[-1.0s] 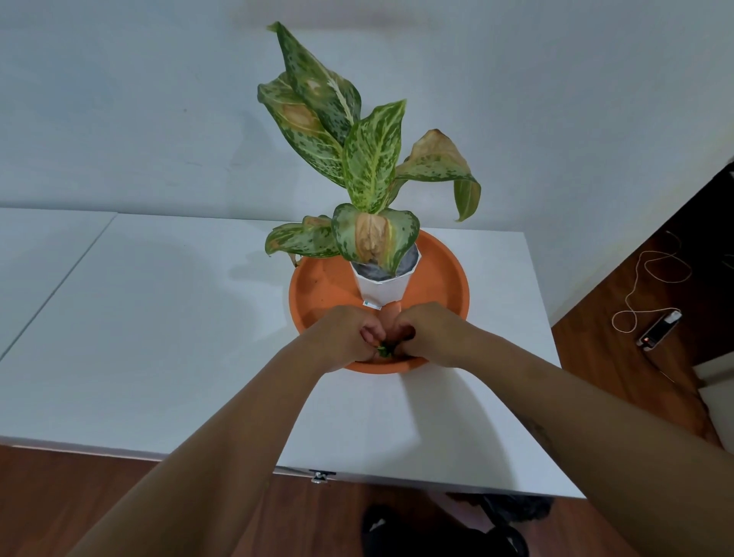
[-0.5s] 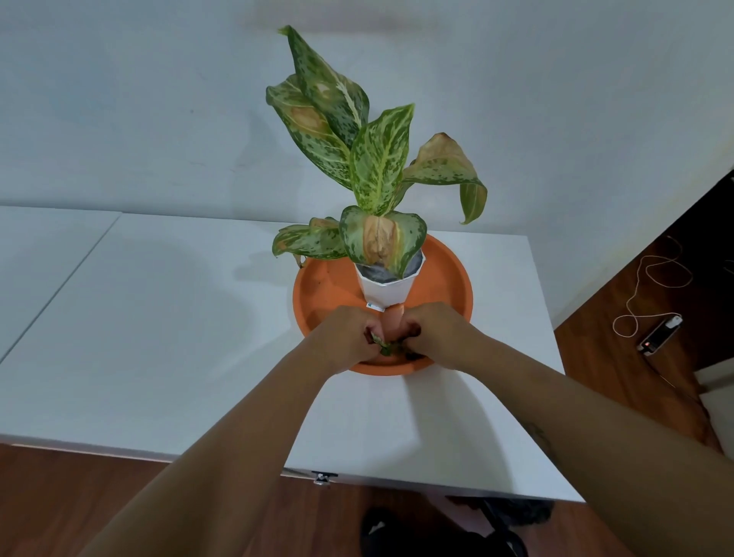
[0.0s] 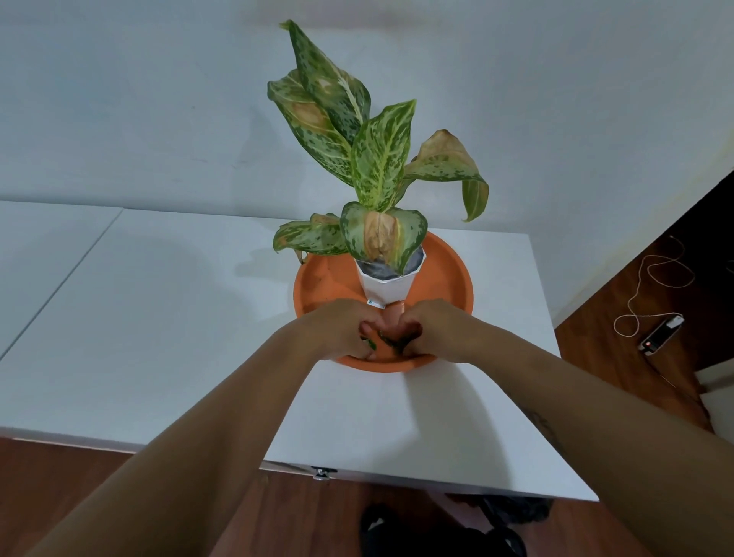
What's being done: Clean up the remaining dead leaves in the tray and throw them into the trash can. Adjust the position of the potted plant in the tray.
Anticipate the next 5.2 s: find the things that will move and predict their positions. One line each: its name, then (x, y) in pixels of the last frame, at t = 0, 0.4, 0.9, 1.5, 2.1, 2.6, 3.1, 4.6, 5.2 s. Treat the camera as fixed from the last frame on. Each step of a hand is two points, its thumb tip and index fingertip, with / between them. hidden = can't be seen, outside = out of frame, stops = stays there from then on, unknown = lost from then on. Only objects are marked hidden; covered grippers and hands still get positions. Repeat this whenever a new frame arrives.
green leaf scraps: (368, 341) (380, 347) (372, 330) (371, 327) (382, 317) (470, 321) (590, 359) (511, 451) (511, 451)
small green leaf scrap: (396, 343) (398, 350) (405, 333) (409, 347) (424, 311) (513, 312) (631, 348) (524, 454) (524, 454)
left hand: (372, 356)/(389, 331) (367, 344)/(381, 344) (359, 331)/(367, 328) (359, 331)/(368, 327) (375, 327)/(383, 318) (501, 335)/(502, 328) (655, 374)/(660, 368) (559, 417)/(570, 417) (598, 314)/(584, 337)
right hand: (404, 348)/(397, 343) (410, 344)/(403, 345) (411, 329)/(405, 328) (410, 344)/(408, 342) (434, 314)/(427, 312) (553, 320)/(546, 317) (695, 358)/(683, 353) (591, 408)/(592, 406) (630, 307)/(618, 307)

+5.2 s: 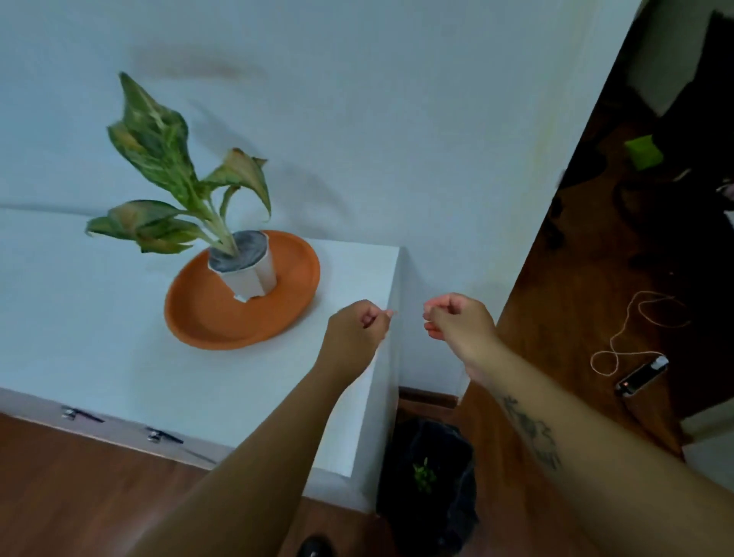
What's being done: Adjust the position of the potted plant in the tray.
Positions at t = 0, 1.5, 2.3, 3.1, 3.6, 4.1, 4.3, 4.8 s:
leafy plant in white pot: (236, 250) (236, 250) (232, 249) (224, 244) (215, 239) (213, 229) stops
round orange tray: (242, 289) (242, 289) (242, 289) (246, 289) (229, 281) (218, 269) stops
left hand: (388, 309)/(380, 330) (194, 301)/(208, 290) (188, 307)/(191, 286) (192, 336)/(170, 288) (174, 326)/(161, 277) (167, 310)/(161, 268) stops
right hand: (432, 308)/(425, 308) (237, 289)/(278, 253) (213, 279)/(260, 230) (234, 316)/(292, 278) (202, 339)/(276, 296) (193, 327)/(270, 285) (192, 327)/(268, 284) (198, 259)/(245, 217)

